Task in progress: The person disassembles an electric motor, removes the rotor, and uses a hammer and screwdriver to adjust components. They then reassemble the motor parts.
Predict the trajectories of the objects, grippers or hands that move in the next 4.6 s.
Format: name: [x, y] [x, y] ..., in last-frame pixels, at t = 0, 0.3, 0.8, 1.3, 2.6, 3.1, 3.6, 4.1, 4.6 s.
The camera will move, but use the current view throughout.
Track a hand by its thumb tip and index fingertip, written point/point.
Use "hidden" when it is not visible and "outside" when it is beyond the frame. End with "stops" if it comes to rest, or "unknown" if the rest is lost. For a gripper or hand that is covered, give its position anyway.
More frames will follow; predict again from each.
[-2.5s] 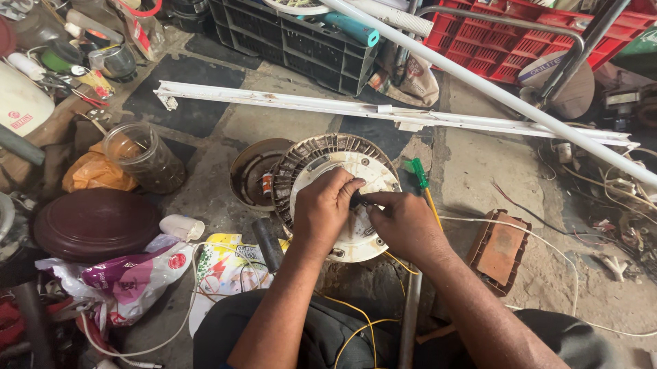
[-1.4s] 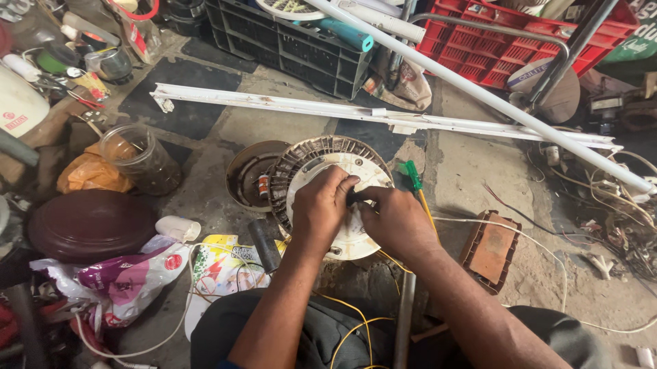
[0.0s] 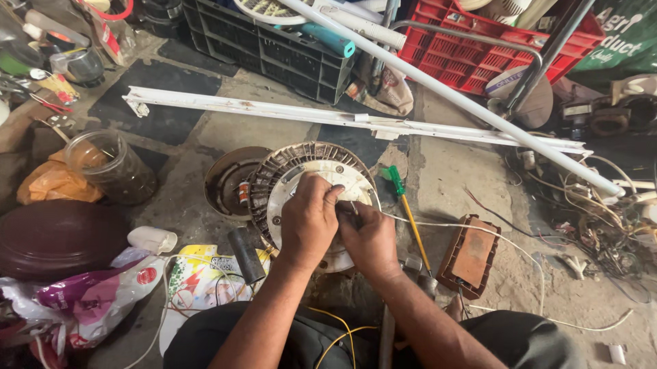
left hand: [338, 184]/[324, 190] [337, 183]/[324, 186] [331, 184]/[320, 186] [329, 182]/[317, 187] [327, 183]/[322, 179] [317, 180]/[321, 164] [322, 190]/[315, 164] [350, 200]/[329, 178] [349, 228]/[338, 224]
right hand: [342, 215]/[341, 205] [363, 220]/[355, 205] [346, 220]/[341, 205] [340, 216]/[339, 205] [387, 280]/[388, 282] [376, 241]/[380, 227] [352, 210]/[359, 202] [355, 199]/[357, 191] [356, 189]/[360, 185]

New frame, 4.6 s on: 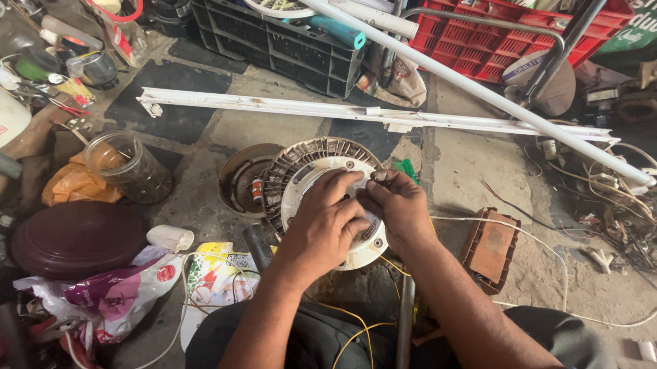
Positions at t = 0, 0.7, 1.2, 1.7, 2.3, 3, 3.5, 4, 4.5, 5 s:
left hand: [368, 224]/[357, 221] [356, 211]/[348, 199] [341, 190]/[343, 171] [326, 182]/[331, 170] [353, 211]/[351, 195] [359, 214]/[352, 199] [360, 209]/[349, 199] stops
right hand: [373, 184]/[377, 180] [374, 188]/[372, 183] [377, 223]/[382, 208] [368, 218]/[375, 211] [382, 204]/[376, 205] [381, 207]/[383, 194] [388, 197]/[390, 196] [393, 200]/[393, 198] [393, 199]/[394, 198] [391, 194]/[392, 181]

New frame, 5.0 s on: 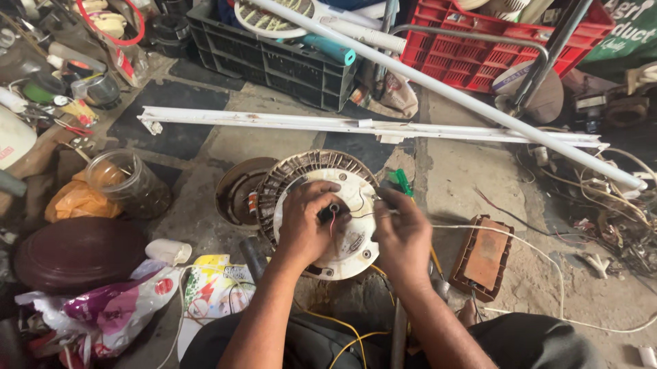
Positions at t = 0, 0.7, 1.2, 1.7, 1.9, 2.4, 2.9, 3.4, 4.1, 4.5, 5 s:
left hand: [347, 218]/[339, 207] [346, 220]/[342, 202] [339, 219]/[338, 201] [330, 221]/[328, 204] [335, 218]/[332, 197] [351, 208]/[344, 201] [352, 217]/[351, 204] [343, 210]/[337, 201] [329, 210]/[324, 205] [314, 202]/[321, 201] [302, 210]/[323, 200]
right hand: [377, 203]/[379, 191] [356, 205]/[356, 196] [362, 191]/[357, 186] [352, 206]/[357, 199] [360, 210]/[359, 209] [357, 212]/[359, 209] [351, 217]/[349, 218] [352, 215]/[351, 215] [344, 223]/[346, 222] [342, 220]/[346, 223] [349, 220]/[356, 208]

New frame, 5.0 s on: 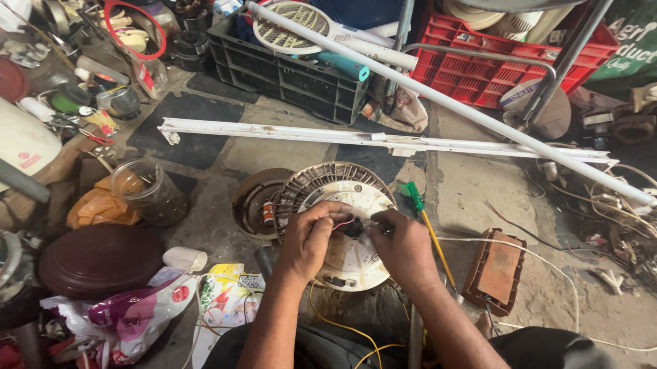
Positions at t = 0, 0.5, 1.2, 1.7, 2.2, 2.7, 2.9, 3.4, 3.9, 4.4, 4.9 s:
left hand: [328, 219]/[347, 210] [329, 221]/[349, 212] [330, 224]/[352, 213] [356, 229]/[357, 215] [355, 227]/[358, 212] [355, 227]/[357, 212] [356, 227]/[357, 213] [358, 229]/[357, 214] [364, 225]/[359, 217] [361, 213]/[354, 214] [359, 211]/[353, 211]
right hand: [371, 230]/[377, 219] [364, 236]/[370, 226] [362, 239]/[365, 224] [363, 239]/[367, 227] [363, 237]/[368, 227] [366, 237]/[370, 228] [365, 235]/[367, 223] [366, 236]/[367, 225] [370, 230]/[367, 219] [359, 234]/[367, 224] [358, 242]/[364, 228]

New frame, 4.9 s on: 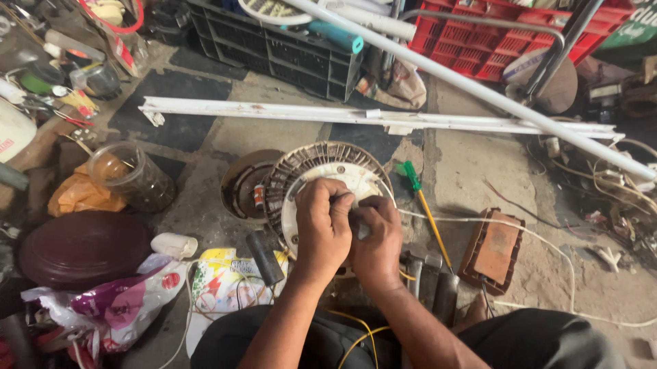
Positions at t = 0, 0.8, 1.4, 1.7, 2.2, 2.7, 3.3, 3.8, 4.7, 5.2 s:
left hand: [349, 195]/[343, 195] [335, 193]/[330, 173] [367, 205]/[361, 198] [352, 200]/[346, 196] [346, 203]/[344, 198] [337, 213]/[342, 200] stops
right hand: [350, 226]/[355, 211] [368, 216]/[378, 208] [365, 209]/[363, 203] [364, 208]/[364, 198] [360, 222]/[359, 219] [353, 217]/[351, 217] [355, 221]/[354, 206] [359, 212]/[356, 203] [353, 211]/[352, 209] [359, 214]/[356, 204]

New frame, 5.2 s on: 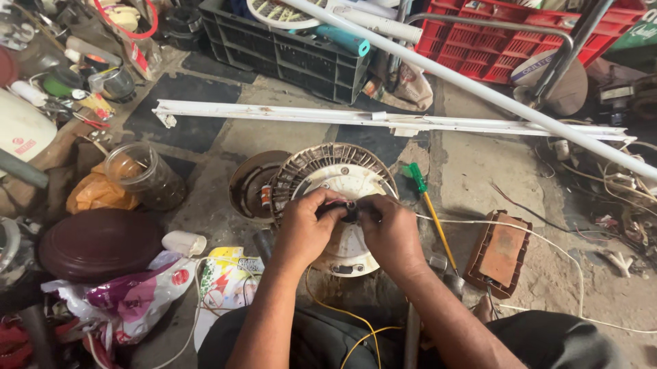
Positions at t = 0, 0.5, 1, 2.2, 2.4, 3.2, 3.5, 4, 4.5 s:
left hand: [344, 209]/[343, 200] [346, 209]/[346, 187] [351, 203]/[354, 185] [354, 198]/[347, 193] [351, 197]/[346, 193] [340, 192]/[335, 187] [317, 196]/[303, 217] [314, 188]/[297, 184] [309, 181]/[301, 164]
right hand: [363, 214]/[360, 204] [364, 214]/[363, 206] [362, 216]/[362, 206] [361, 218]/[358, 200] [355, 216]/[364, 208] [355, 220]/[360, 210] [370, 196]/[399, 193] [359, 193]/[397, 192] [380, 208]/[376, 195]

